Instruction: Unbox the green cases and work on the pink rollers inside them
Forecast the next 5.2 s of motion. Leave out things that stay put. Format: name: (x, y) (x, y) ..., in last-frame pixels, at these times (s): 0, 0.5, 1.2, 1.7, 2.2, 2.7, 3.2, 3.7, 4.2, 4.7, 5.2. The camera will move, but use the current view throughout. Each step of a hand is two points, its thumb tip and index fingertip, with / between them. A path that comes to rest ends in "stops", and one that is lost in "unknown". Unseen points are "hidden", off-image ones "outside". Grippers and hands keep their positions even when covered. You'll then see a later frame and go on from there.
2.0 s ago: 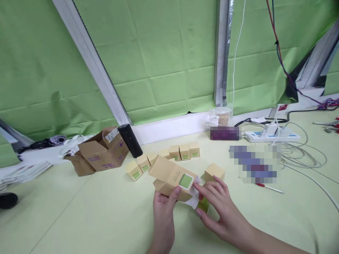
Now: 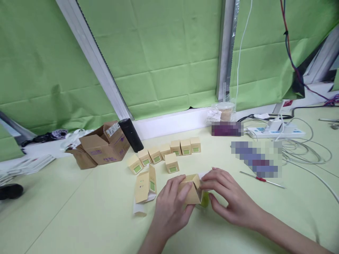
tan product box with green label: (191, 189) (197, 185) (170, 171) (192, 183) (193, 184) (195, 185) (195, 184) (183, 179) (187, 181) (187, 181) (188, 184)
left hand: (188, 197)/(192, 185) (188, 196)/(203, 184) (162, 165)/(165, 159) (193, 193)/(192, 180) (190, 192)/(188, 181) (195, 197)/(194, 183) (191, 193)/(190, 180) (178, 182)/(177, 170) (180, 184)/(178, 172) (188, 189)/(181, 173) (186, 187)/(179, 170)
right hand: (214, 195)/(202, 193) (203, 190)/(201, 191) (214, 174)/(212, 168) (212, 180)/(209, 182) (214, 196)/(210, 185) (213, 190)/(211, 184) (210, 188)/(205, 183) (210, 187)/(205, 181) (209, 191)/(205, 183) (216, 185)/(208, 183) (204, 198)/(209, 208)

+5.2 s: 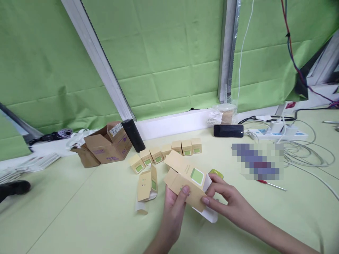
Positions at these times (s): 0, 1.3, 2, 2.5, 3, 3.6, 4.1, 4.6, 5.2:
tan product box with green label: (189, 184) (123, 195) (107, 192) stops
tan product box with green label: (172, 162) (172, 162) (176, 189) (199, 175) (202, 173) (202, 167) (186, 159) (185, 158) (197, 164)
green-lidded clear case: hidden hidden hidden hidden hidden hidden (230, 159) (228, 170) (228, 170)
left hand: (187, 187)/(180, 170) (126, 204)/(127, 195) (170, 204)/(165, 164) (198, 182)/(204, 164) (200, 180)/(205, 163) (196, 175)/(212, 165) (188, 165)/(184, 151) (182, 151)/(186, 150) (194, 159)/(199, 157)
right hand: (203, 198)/(208, 208) (189, 151)/(184, 143) (188, 193)/(172, 178) (207, 175)/(203, 163) (221, 176)/(213, 166) (211, 173)/(208, 169) (235, 149)/(234, 152) (224, 160)/(224, 158) (209, 178)/(215, 164)

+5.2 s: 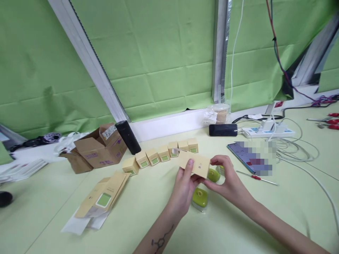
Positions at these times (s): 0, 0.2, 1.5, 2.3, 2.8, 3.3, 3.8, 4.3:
tan product box with green label: (194, 164) (200, 168) (200, 162) (97, 200) (116, 205) (103, 206) stops
tan product box with green label: (193, 146) (193, 146) (193, 146) (193, 146) (192, 146) (197, 150) (200, 162) (190, 169)
left hand: (192, 160)/(196, 157) (195, 162)/(198, 159) (203, 167)/(176, 152) (108, 187)/(107, 180) (112, 200)/(113, 190) (118, 186)/(113, 175) (201, 176)/(199, 150) (184, 172)/(190, 161)
right hand: (207, 178)/(212, 164) (210, 177)/(217, 170) (210, 170)/(215, 171) (208, 172)/(207, 174) (190, 144)/(189, 138) (193, 154)/(195, 143) (202, 171)/(211, 157) (209, 182)/(207, 182)

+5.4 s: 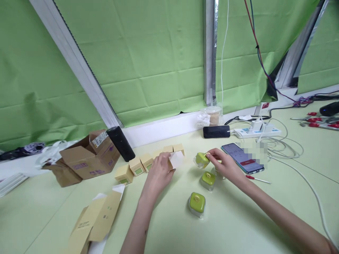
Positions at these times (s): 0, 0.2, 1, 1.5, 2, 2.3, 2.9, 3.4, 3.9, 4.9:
tan product box with green label: (172, 162) (173, 158) (187, 162) (176, 159) (182, 158) (178, 155) (196, 166) (105, 196) (103, 225) (96, 217)
tan product box with green label: (179, 149) (179, 149) (179, 149) (179, 149) (179, 149) (179, 149) (179, 149) (179, 149) (178, 155) (201, 175)
green-lidded clear case: (202, 160) (207, 166) stops
left hand: (172, 168)/(172, 157) (178, 162)/(166, 151) (187, 158)/(182, 154) (178, 155)/(171, 151) (191, 160)/(171, 154) (188, 159)/(170, 155) (195, 162)/(182, 156) (112, 183)/(104, 174) (97, 220)/(101, 215) (192, 183)/(202, 164)
right hand: (208, 156)/(206, 159) (209, 160)/(210, 164) (200, 175)/(206, 162) (203, 172)/(197, 165) (200, 171)/(204, 166) (200, 171)/(199, 164) (201, 164)/(203, 161) (200, 164)/(197, 162) (178, 150)/(177, 146) (208, 180)/(202, 167)

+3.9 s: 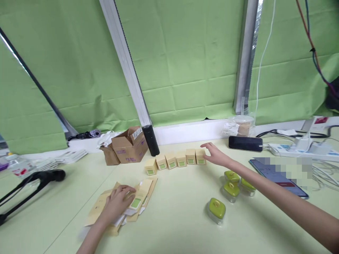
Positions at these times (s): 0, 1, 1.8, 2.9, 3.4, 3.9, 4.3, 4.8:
tan product box with green label: (136, 199) (131, 192) stops
tan product box with green label: (201, 157) (227, 177) (214, 172) (204, 156) (213, 154) (217, 162) (213, 163) (213, 157)
left hand: (133, 193)/(134, 191) (214, 185)/(226, 169) (203, 179)/(216, 172) (193, 165)/(196, 159) (210, 168)/(195, 157) (215, 167)/(208, 165) (215, 166)/(211, 167) (210, 162)/(208, 164)
right hand: (201, 152)/(200, 148) (231, 186)/(226, 172) (223, 191)/(218, 178) (258, 189)/(257, 190) (237, 178)/(233, 164) (227, 185)/(233, 171) (226, 186)/(221, 180) (228, 186)/(222, 186)

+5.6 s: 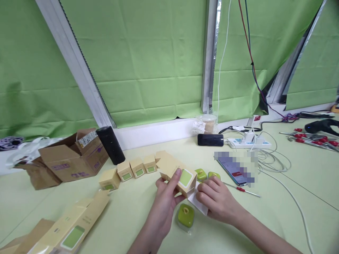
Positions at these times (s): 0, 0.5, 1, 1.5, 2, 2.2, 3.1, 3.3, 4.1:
tan product box with green label: (178, 175) (172, 174) (186, 191) (190, 159) (186, 162) stops
tan product box with green label: (160, 159) (160, 159) (160, 159) (160, 159) (160, 159) (156, 163) (168, 187) (174, 189) (164, 180)
left hand: (182, 172)/(175, 175) (176, 170)/(167, 172) (190, 178)/(169, 168) (172, 168)/(166, 164) (129, 161)/(124, 154) (135, 161)/(131, 156) (168, 189)/(177, 172) (167, 190)/(177, 176) (157, 183)/(165, 170)
right hand: (195, 199)/(196, 199) (194, 195)/(189, 183) (195, 182)/(196, 170) (199, 154)/(199, 148) (184, 146)/(184, 141) (162, 152)/(163, 147) (190, 184)/(189, 183) (188, 192)/(181, 184) (190, 169)/(191, 172)

